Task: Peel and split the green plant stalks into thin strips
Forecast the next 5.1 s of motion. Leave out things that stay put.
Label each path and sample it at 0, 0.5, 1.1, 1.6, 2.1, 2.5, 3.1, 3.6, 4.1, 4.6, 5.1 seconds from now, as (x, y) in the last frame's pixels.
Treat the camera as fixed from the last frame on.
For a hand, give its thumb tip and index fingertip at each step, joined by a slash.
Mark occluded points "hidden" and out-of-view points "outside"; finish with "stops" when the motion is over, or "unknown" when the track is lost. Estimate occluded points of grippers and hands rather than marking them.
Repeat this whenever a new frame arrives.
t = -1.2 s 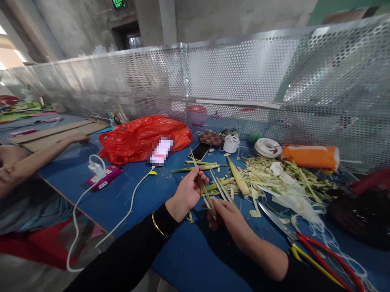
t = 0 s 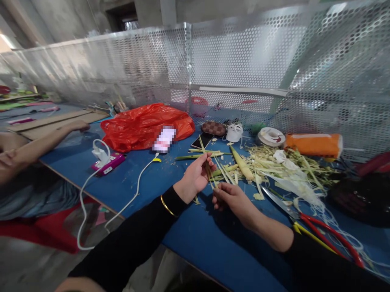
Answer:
bundle of thin green stalk strips: (208, 169) (210, 169) (213, 170) (211, 172) (215, 166) (216, 166) (212, 165) (212, 166) (208, 167) (211, 169) (216, 173)
left hand: (207, 155)/(210, 154) (209, 154)/(212, 154) (212, 153)/(215, 153) (210, 155)/(214, 154) (213, 155)/(220, 159) (223, 169)/(220, 175) (220, 164)/(215, 172) (212, 157)/(212, 161) (209, 159)/(210, 160) (215, 162)/(215, 164) (221, 166)/(220, 169)
right hand: (212, 187)/(217, 197) (212, 188)/(218, 197) (213, 187)/(218, 196) (211, 187)/(217, 197) (217, 179)/(220, 189) (220, 175)/(217, 187) (216, 178)/(214, 191) (219, 177)/(217, 192) (237, 184)/(241, 188) (234, 172)/(238, 179) (222, 180)/(228, 187)

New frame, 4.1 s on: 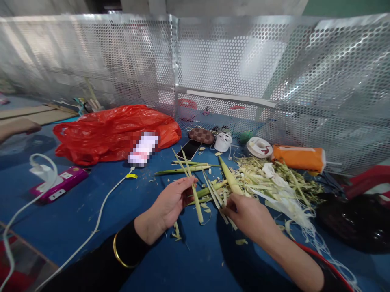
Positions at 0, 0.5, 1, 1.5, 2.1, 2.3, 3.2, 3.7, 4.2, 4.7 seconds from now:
bundle of thin green stalk strips: (194, 190) (197, 193) (203, 199) (205, 201) (206, 203) (205, 202) (203, 198) (202, 190) (199, 194) (190, 200)
left hand: (195, 179)/(196, 181) (202, 184)/(202, 187) (209, 191)/(208, 194) (208, 191)/(207, 196) (210, 193)/(211, 194) (209, 190)/(209, 193) (207, 187)/(206, 192) (207, 189)/(207, 193) (202, 183)/(207, 186) (193, 181)/(192, 185)
right hand: (227, 207)/(232, 213) (224, 196)/(228, 206) (210, 209)/(217, 218) (207, 209)/(212, 218) (204, 213)/(209, 221) (205, 212)/(201, 216) (211, 202)/(195, 222) (200, 216)/(195, 225) (201, 217)/(201, 236) (211, 210)/(214, 221)

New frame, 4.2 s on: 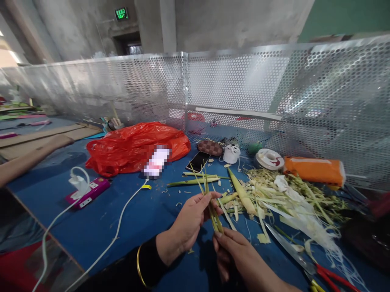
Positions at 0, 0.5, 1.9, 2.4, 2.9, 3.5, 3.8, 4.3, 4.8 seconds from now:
bundle of thin green stalk strips: (211, 204) (203, 210) (222, 226) (219, 230) (219, 222) (251, 228) (251, 226) (249, 237) (243, 237)
left hand: (213, 193)/(219, 197) (205, 192)/(204, 195) (219, 201)/(225, 204) (220, 208)/(223, 207) (233, 209)/(234, 218) (250, 228)/(254, 252) (246, 230)/(245, 246) (271, 236)/(275, 241) (272, 233)/(271, 240)
right hand: (214, 228)/(214, 248) (223, 222)/(227, 234) (227, 240)/(235, 256) (220, 245)/(228, 262) (236, 233)/(236, 236) (253, 223)/(251, 221) (256, 220)/(257, 223) (264, 226)/(267, 232) (263, 224)/(265, 227)

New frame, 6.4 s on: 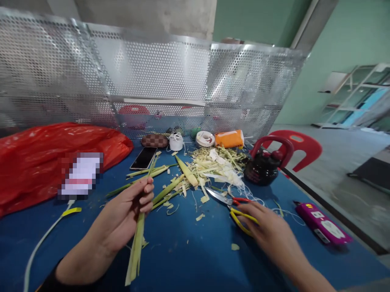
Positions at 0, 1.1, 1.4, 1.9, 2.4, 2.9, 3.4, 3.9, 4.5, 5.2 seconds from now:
bundle of thin green stalk strips: (141, 219) (89, 240) (103, 236) (110, 233) (157, 223) (209, 211) (155, 206) (153, 202) (153, 193) (179, 252)
scissors with red and yellow handles: (232, 205) (211, 222) (205, 227) stops
thin white string: (261, 203) (261, 203) (261, 203) (244, 190) (263, 190) (259, 198) (258, 181) (250, 184) (225, 187) (227, 203)
left hand: (149, 183)/(151, 183) (92, 200)/(87, 197) (107, 199)/(105, 196) (114, 198)/(113, 196) unknown

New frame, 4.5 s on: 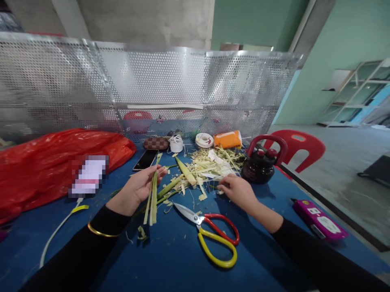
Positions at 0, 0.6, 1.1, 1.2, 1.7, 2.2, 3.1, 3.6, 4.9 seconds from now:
bundle of thin green stalk strips: (153, 191) (174, 243) (172, 262) (171, 258) (133, 240) (109, 254) (108, 263) (104, 273) (138, 203)
scissors with red and yellow handles: (201, 221) (201, 221) (201, 221) (201, 221) (201, 221) (201, 221) (214, 246) (204, 236) (172, 221)
thin white string: (222, 185) (220, 199) (216, 208) (216, 202) (227, 193) (225, 199) (225, 199) (225, 199) hidden
left hand: (159, 168)/(161, 167) (198, 204)/(198, 208) (199, 215)/(198, 222) (198, 216)/(197, 221) (157, 196)/(157, 199) (139, 203)/(137, 210) (139, 207)/(137, 214) (140, 213)/(137, 221) (162, 168)/(160, 176)
right hand: (220, 185)/(220, 187) (216, 212)/(218, 221) (207, 236)/(204, 240) (210, 221)/(205, 219) (232, 182)/(231, 187) (233, 206)/(228, 195) (225, 264)/(214, 244) (204, 235)/(202, 240) unknown

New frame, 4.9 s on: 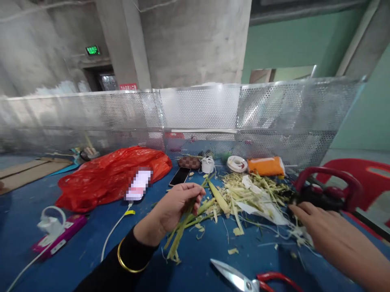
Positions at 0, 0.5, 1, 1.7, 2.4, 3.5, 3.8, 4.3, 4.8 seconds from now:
bundle of thin green stalk strips: (185, 217) (185, 217) (189, 216) (199, 205) (204, 199) (207, 215) (204, 198) (197, 200) (201, 203)
thin white string: hidden (212, 210) (215, 213) (217, 211) (216, 208) (217, 212) (217, 212) (201, 196) (205, 201)
left hand: (206, 188)/(203, 196) (204, 193)/(203, 202) (201, 193)/(204, 197) (204, 198)/(206, 204) (205, 198)/(207, 207) (212, 216)/(216, 221) (204, 197)/(205, 202) (199, 194)/(204, 195) (204, 205)/(209, 210)

